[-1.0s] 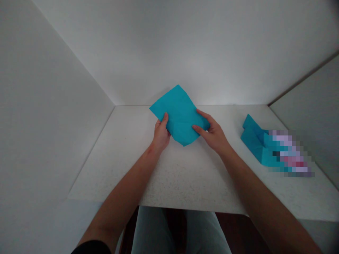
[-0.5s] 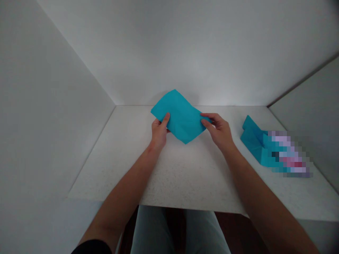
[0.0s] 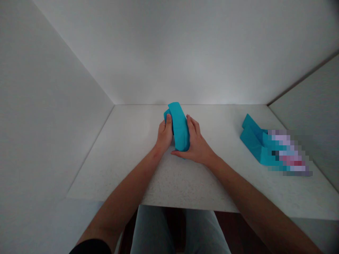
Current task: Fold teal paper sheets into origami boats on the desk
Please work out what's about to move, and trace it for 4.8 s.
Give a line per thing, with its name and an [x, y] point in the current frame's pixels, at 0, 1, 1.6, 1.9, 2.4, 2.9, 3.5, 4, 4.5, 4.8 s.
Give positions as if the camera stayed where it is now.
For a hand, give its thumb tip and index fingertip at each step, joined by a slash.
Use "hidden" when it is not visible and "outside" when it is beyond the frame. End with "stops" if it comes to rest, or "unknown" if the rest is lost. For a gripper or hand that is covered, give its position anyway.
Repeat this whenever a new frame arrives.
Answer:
teal paper sheet: [179, 126] [181, 137] [169, 148] [167, 148] [165, 150] [162, 152] stops
left hand: [170, 112]/[175, 124] [152, 131]/[150, 144] [180, 160]/[170, 143] [168, 160]/[153, 143] [169, 165]/[147, 144] [170, 169]/[145, 146] [167, 191]/[144, 151] [172, 162]/[153, 142] [175, 167]/[154, 143] [176, 167]/[154, 142]
right hand: [171, 153]/[189, 113] [210, 116]/[212, 124] [195, 129]/[198, 134] [195, 129]/[197, 134] [180, 136]/[174, 126] [156, 142]/[154, 127] [160, 134]/[158, 117] [159, 133]/[159, 117] [167, 127]/[165, 110] [167, 120]/[164, 111]

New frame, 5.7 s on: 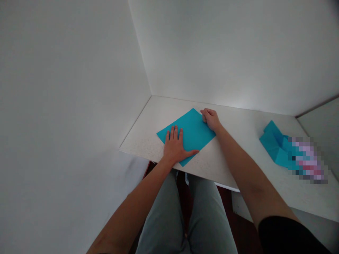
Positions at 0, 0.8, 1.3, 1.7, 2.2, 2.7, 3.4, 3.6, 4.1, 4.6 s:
teal paper sheet: [189, 134] [189, 134] [189, 133] [153, 132] stops
teal origami paper: [274, 151] [274, 151] [274, 151] [274, 151] [260, 133] [210, 128] [217, 129] [213, 125] [216, 115] [216, 117]
left hand: [198, 150]/[181, 128] [198, 150]/[181, 128] [195, 146]/[180, 127] [161, 139]/[145, 131] [159, 137]/[142, 130] [213, 116]/[208, 112] [219, 120]/[215, 118] [214, 117]/[212, 114] [214, 125]/[213, 107] [209, 114]/[209, 109]
right hand: [199, 108]/[206, 115] [203, 111]/[210, 117] [229, 134]/[237, 144] [294, 155]/[296, 156] [265, 144]/[262, 142] [217, 123]/[214, 124] [221, 116]/[221, 121] [222, 115]/[221, 121] [224, 115]/[224, 121] [230, 113]/[231, 120]

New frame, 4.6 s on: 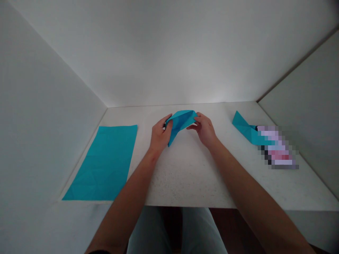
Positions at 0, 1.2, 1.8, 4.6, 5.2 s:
teal origami paper: [180, 122] [179, 124] [178, 131] [175, 125] [169, 121]
left hand: [172, 120]/[172, 114] [168, 116]/[169, 118] [166, 123]/[168, 119] [165, 117]/[170, 116] [155, 112]/[158, 110]
right hand: [192, 116]/[196, 122] [187, 117]/[188, 117] [182, 127]/[179, 123] [182, 125]/[183, 114] [191, 115]/[190, 117]

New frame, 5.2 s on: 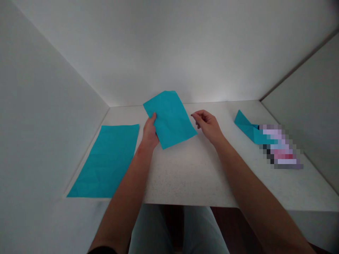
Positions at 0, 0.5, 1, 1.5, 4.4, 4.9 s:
teal origami paper: [170, 120] [182, 131] [184, 138] [195, 119] [185, 113] [183, 114]
left hand: [157, 111]/[159, 109] [174, 119]/[175, 119] [178, 123]/[177, 125] [177, 121]/[173, 121] [166, 113]/[170, 121] [168, 112]/[171, 120]
right hand: [192, 114]/[191, 116] [192, 114]/[193, 115] [194, 114]/[196, 118] [217, 103]/[216, 110] unknown

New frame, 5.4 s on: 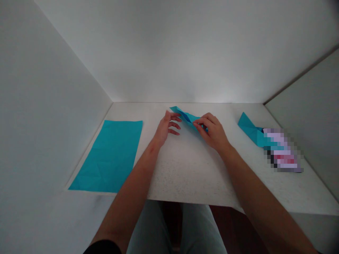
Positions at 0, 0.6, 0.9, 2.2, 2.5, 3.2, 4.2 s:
teal origami paper: [189, 119] [195, 118] [192, 124] [188, 129] [187, 128] [187, 138] [114, 150]
left hand: [171, 108]/[179, 117] [174, 114]/[174, 117] [164, 116]/[163, 119] [185, 130]/[173, 118] [179, 121]/[166, 111] [196, 180]/[185, 147] [87, 168]/[92, 158]
right hand: [195, 124]/[192, 124] [222, 107]/[219, 112] [221, 115]/[222, 119] [195, 124]/[201, 113] [195, 124]/[202, 113] [207, 136]/[203, 125] [242, 155]/[236, 144]

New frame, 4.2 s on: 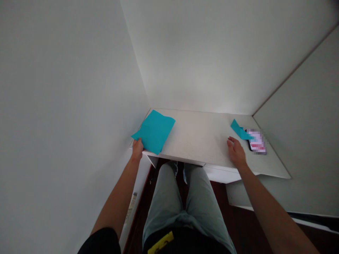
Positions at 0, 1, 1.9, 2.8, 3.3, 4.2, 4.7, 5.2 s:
teal origami paper boat: [241, 132] [238, 128] [197, 125] [197, 119] [199, 119] [199, 117] [199, 121] [200, 125]
left hand: [141, 138]/[141, 136] [152, 148]/[145, 142] [195, 120]/[197, 122] [193, 118]/[193, 114] [198, 125]/[195, 115] [195, 117]/[193, 115] [194, 116]/[194, 116] [192, 118]/[192, 116]
right hand: [229, 141]/[228, 138] [240, 133]/[241, 132] [203, 122]/[198, 120] [203, 119]/[203, 121] [207, 117]/[206, 120] [196, 122]/[200, 119] [199, 120]/[199, 119] [200, 120]/[200, 124]

